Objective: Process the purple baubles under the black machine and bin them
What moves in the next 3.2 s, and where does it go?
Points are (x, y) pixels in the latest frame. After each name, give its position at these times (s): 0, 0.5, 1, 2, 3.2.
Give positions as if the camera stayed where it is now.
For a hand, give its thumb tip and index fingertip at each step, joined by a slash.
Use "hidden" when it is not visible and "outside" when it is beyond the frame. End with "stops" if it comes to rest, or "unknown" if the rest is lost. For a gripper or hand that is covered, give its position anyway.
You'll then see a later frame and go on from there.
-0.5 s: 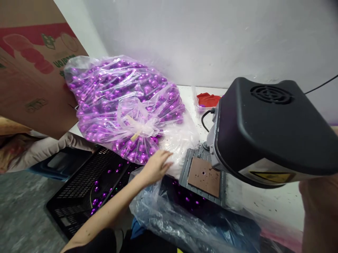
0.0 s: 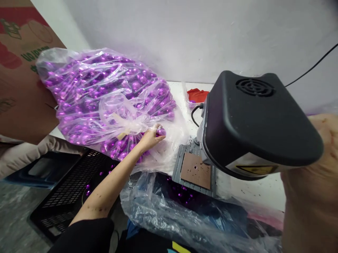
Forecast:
purple bauble: (161, 132) (183, 164) (190, 164) (199, 166) (199, 167)
left hand: (164, 137)/(164, 129) (181, 158)/(186, 156) (194, 173)/(191, 158) (205, 174)/(203, 161) (206, 175)/(203, 160)

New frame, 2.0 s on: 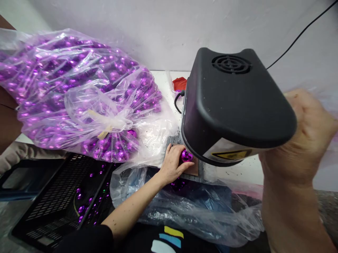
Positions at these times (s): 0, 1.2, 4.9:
left hand: (192, 163)/(190, 150) (193, 163)/(189, 149) (163, 159)/(171, 159)
right hand: (283, 94)/(257, 113) (230, 178)/(229, 174) (272, 100)/(256, 116)

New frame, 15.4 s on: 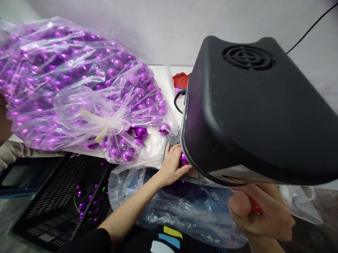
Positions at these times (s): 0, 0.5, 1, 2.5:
red-handled press lever: (254, 205) (240, 198) hidden (330, 122)
purple bauble: (165, 129) (165, 129) (165, 129) (173, 156)
right hand: (237, 187)/(230, 184) (220, 180)/(221, 177) unknown

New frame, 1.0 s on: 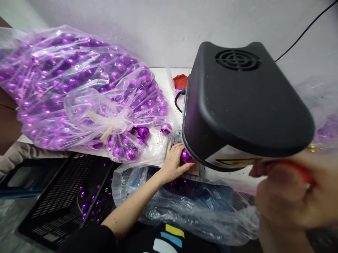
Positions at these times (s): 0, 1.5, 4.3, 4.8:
purple bauble: (166, 129) (175, 154) (187, 157) hidden
left hand: (194, 164)/(190, 150) (175, 152)/(176, 146) (192, 164)/(190, 151) (173, 198)/(183, 172)

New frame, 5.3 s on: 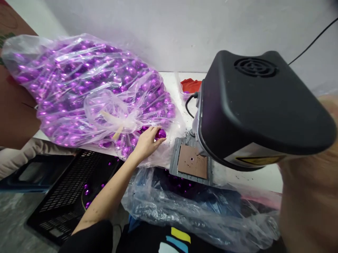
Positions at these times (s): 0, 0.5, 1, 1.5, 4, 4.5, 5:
purple bauble: (161, 134) (185, 154) (195, 158) (195, 159) hidden hidden hidden
purple bauble: hidden hidden (166, 125) (166, 125) (166, 125) (170, 136) (185, 153)
left hand: (164, 138)/(164, 130) (188, 157)/(187, 147) (200, 165)/(197, 150) (200, 167)/(198, 151) (185, 193)/(190, 170) (173, 138)/(172, 129) (188, 157)/(185, 145)
right hand: (314, 106)/(282, 120) (299, 102)/(279, 114) (325, 100)/(280, 114) (308, 105)/(281, 120) unknown

